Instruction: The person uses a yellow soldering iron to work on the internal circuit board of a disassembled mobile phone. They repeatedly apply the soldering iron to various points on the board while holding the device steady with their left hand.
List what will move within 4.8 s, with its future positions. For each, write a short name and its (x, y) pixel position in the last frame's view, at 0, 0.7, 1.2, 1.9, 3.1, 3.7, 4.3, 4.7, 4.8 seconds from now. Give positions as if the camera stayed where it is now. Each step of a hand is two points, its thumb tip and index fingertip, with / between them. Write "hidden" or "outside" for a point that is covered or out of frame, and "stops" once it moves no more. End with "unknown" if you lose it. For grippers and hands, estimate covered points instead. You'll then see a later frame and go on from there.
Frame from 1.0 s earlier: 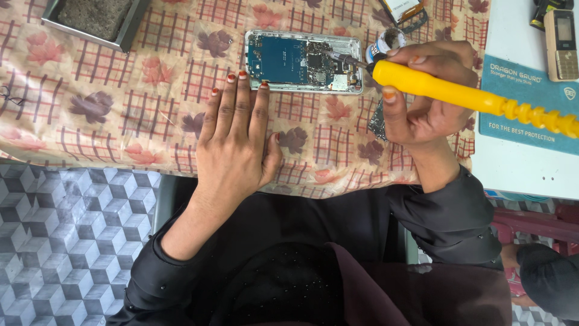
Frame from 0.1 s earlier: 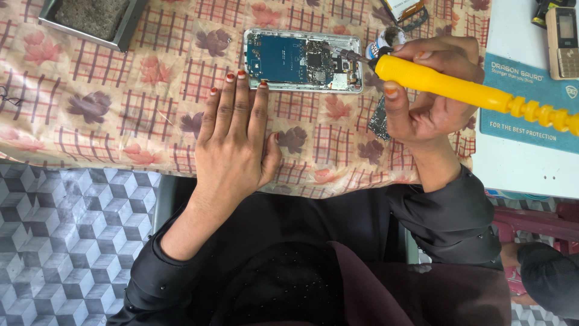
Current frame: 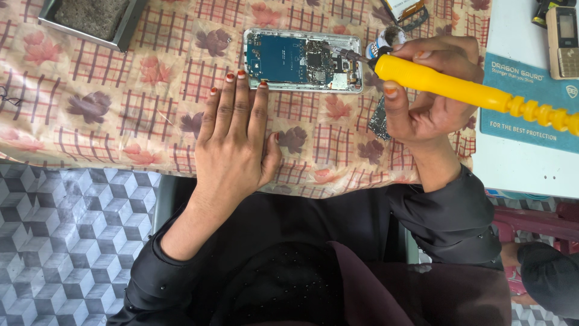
yellow soldering iron: (454, 88) (453, 91) (452, 88) (444, 85) (444, 77) (444, 78) (441, 81) (446, 79) (446, 78)
left hand: (267, 134)/(256, 83) (349, 299)/(380, 250) (319, 213)/(315, 153) (322, 201)/(344, 162) (326, 195)/(345, 159) (327, 202)/(346, 159) outside/(407, 316) (297, 322)/(326, 309) (292, 320)/(325, 305)
right hand: (387, 79)/(424, 57) (385, 80)/(422, 59) (383, 79)/(420, 57) (377, 76)/(408, 53) (384, 75)/(407, 50) (391, 77)/(406, 50) (393, 81)/(408, 55) (395, 82)/(410, 52) (397, 81)/(413, 50)

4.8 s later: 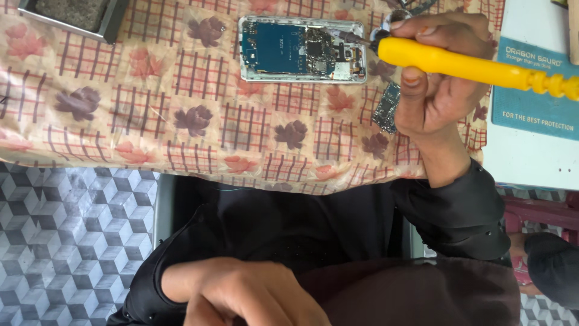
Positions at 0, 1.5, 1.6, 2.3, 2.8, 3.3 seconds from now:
yellow soldering iron: (460, 66) (453, 61) (453, 61) (453, 60) (457, 60) (469, 77)
left hand: (288, 324)/(323, 308) outside unknown
right hand: (406, 69)/(424, 34) (411, 74)/(437, 34) (411, 75)/(437, 35) (413, 74)/(439, 33) (423, 76)/(452, 37) (428, 79)/(463, 40)

